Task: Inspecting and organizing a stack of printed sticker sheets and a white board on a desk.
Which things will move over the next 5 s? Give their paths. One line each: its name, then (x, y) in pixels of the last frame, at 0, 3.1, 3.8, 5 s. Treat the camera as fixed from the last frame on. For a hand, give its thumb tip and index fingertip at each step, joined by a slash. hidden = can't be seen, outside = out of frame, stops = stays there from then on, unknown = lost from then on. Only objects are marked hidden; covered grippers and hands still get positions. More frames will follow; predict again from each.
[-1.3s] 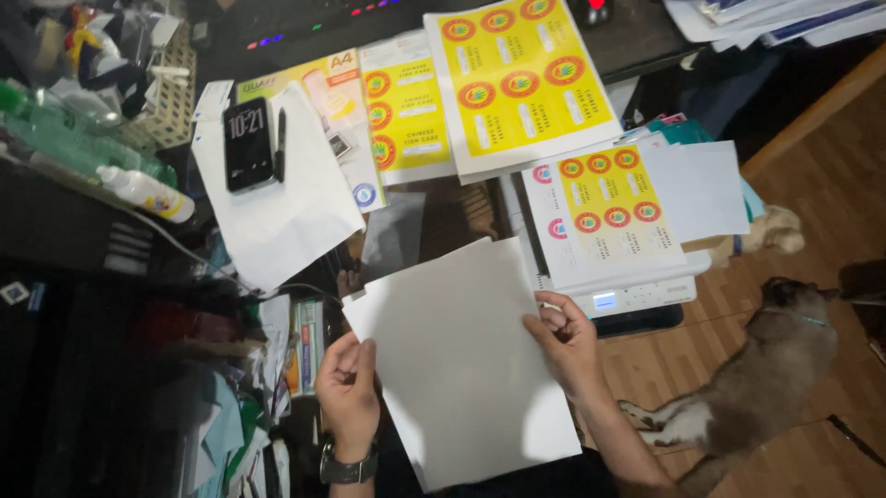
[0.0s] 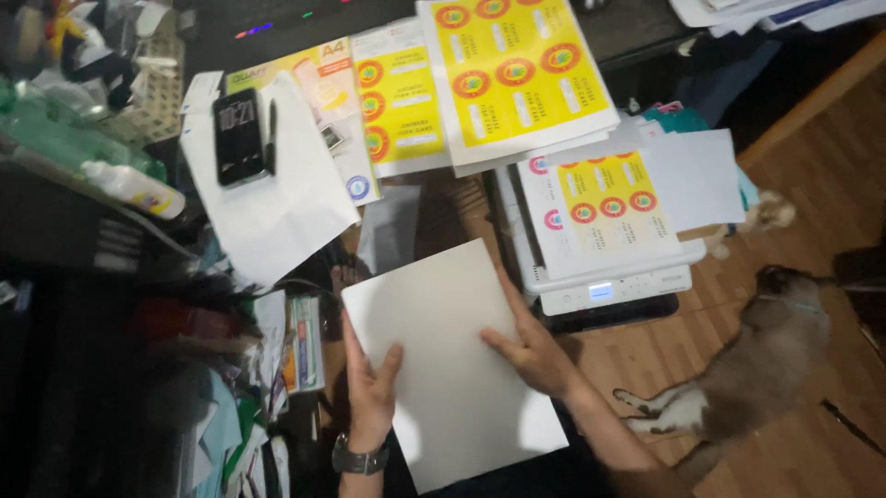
stack of glossy white sheets: (454, 364) (453, 332) (462, 342) (460, 343)
left hand: (397, 346)/(345, 307) (385, 368)/(387, 354) (414, 362)/(355, 323) (404, 338)/(366, 306)
right hand: (484, 329)/(498, 267) (525, 284)/(515, 250) (507, 323)/(525, 270) (533, 334)/(532, 291)

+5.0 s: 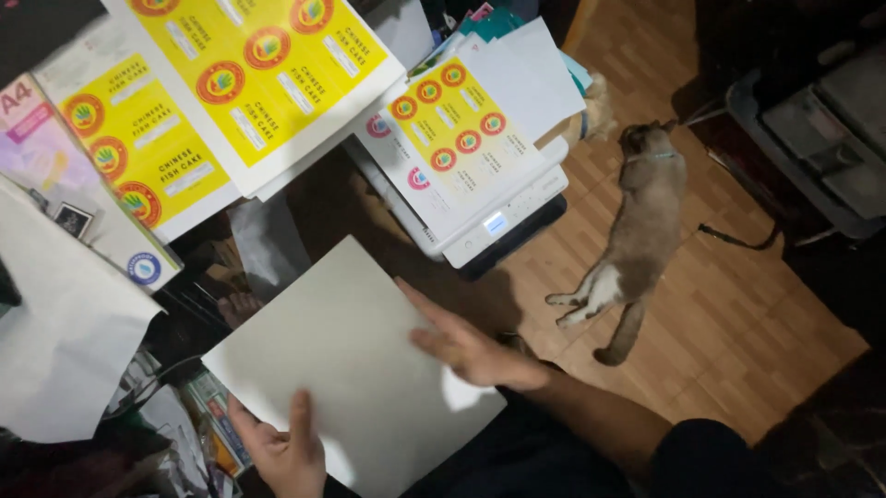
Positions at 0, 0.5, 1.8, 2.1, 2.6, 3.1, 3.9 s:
stack of glossy white sheets: (353, 369) (350, 389) (357, 388) (359, 386) (355, 387) (352, 391) (361, 390)
left hand: (295, 391)/(240, 376) (291, 407)/(211, 407) (286, 433)/(225, 408) (262, 439)/(225, 409) (268, 437)/(271, 410) (250, 440)/(260, 400) (286, 444)/(269, 420)
right hand: (414, 334)/(401, 282) (399, 344)/(388, 289) (399, 375)/(390, 295) (402, 371)/(394, 294) (442, 306)/(427, 273) (513, 241)/(508, 245) (510, 242)/(509, 249)

